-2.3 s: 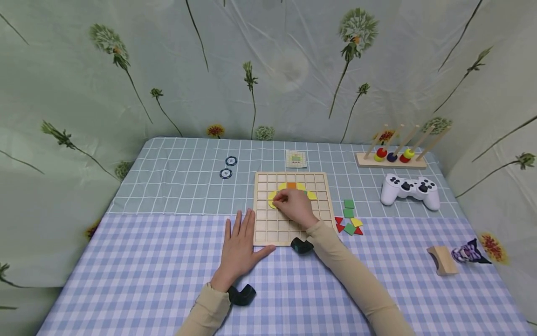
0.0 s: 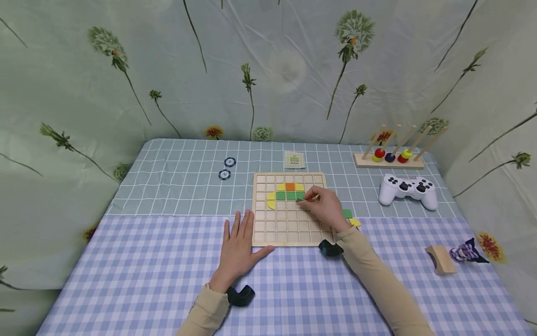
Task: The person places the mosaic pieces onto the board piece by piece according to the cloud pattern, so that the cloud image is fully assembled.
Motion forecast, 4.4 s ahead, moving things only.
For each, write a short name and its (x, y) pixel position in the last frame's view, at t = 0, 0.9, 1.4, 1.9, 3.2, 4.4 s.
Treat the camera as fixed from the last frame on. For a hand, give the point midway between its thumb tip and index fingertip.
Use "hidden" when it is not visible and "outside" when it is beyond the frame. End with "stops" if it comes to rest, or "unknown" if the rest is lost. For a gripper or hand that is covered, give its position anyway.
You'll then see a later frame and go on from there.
green square tile: (300, 201) (280, 205) stops
green square tile: (347, 214) (347, 214) (347, 214) (347, 214) (318, 201) (290, 205)
right hand: (301, 203) (280, 204) (297, 204) (341, 208) (316, 203) (291, 206)

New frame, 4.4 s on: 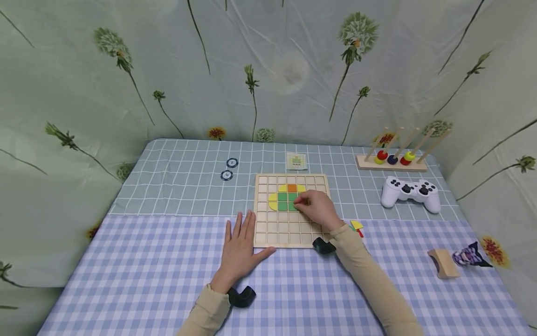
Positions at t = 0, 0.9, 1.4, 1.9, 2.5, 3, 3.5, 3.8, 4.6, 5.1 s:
green square tile: (350, 231) (350, 231) (350, 231) (351, 231) (323, 213) (304, 206) stops
right hand: (293, 207) (347, 224) (348, 234) (350, 233) (321, 216) (305, 206) (302, 204) (302, 205) (350, 217) (354, 227)

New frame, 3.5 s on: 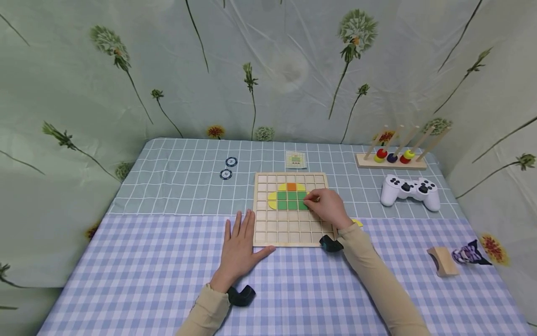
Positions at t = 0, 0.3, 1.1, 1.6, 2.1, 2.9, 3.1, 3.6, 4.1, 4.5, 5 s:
yellow quarter-circle tile: (358, 223) (358, 223) (358, 223) (356, 222) (356, 221) (324, 203) (318, 200) (312, 205) stops
right hand: (302, 203) (301, 204) (349, 216) (354, 226) (351, 223) (321, 203) (316, 201) (314, 204) (313, 204) (328, 207) (338, 220)

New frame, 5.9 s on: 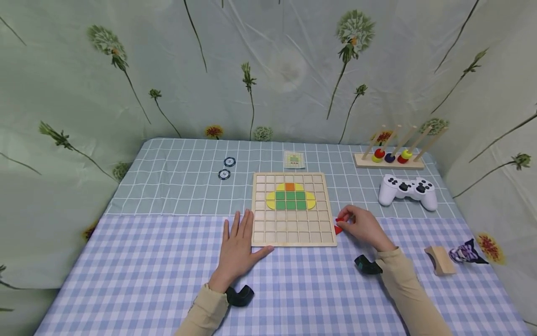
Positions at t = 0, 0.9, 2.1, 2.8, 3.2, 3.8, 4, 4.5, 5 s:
red triangle tile: (341, 218) (291, 210) (281, 216) stops
red triangle tile: (338, 230) (338, 230) (338, 230) (338, 230) (337, 228) (338, 229) (338, 228) (336, 218) (336, 218)
right hand: (338, 222) (289, 213) (281, 217) (331, 220) (336, 230) (339, 230) (336, 232) (335, 222) (334, 221)

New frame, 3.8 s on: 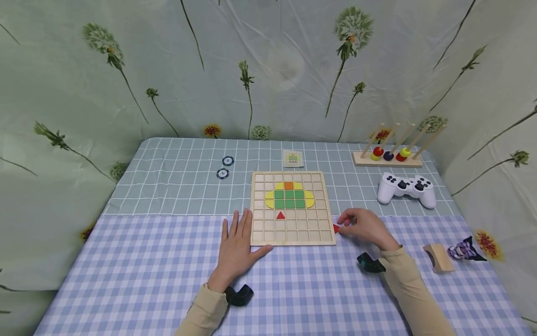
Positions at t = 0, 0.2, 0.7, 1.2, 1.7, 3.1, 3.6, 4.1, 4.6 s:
red triangle tile: (336, 228) (337, 227) (335, 217) (334, 216) (336, 214) (295, 212) (290, 216) stops
right hand: (338, 229) (335, 231) (334, 221) (333, 220) (335, 217) (293, 214) (287, 214) (297, 213) (349, 218)

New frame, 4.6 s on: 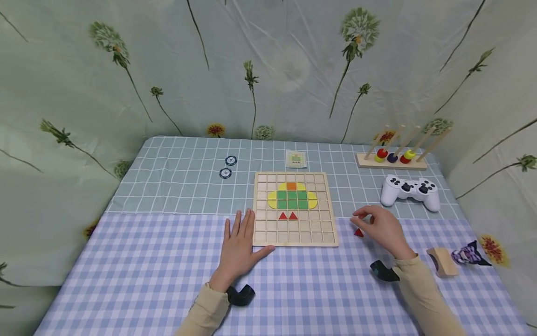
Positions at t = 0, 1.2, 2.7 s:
red triangle tile: (358, 232) (348, 227) (304, 217)
right hand: (352, 220) (346, 230) (303, 216)

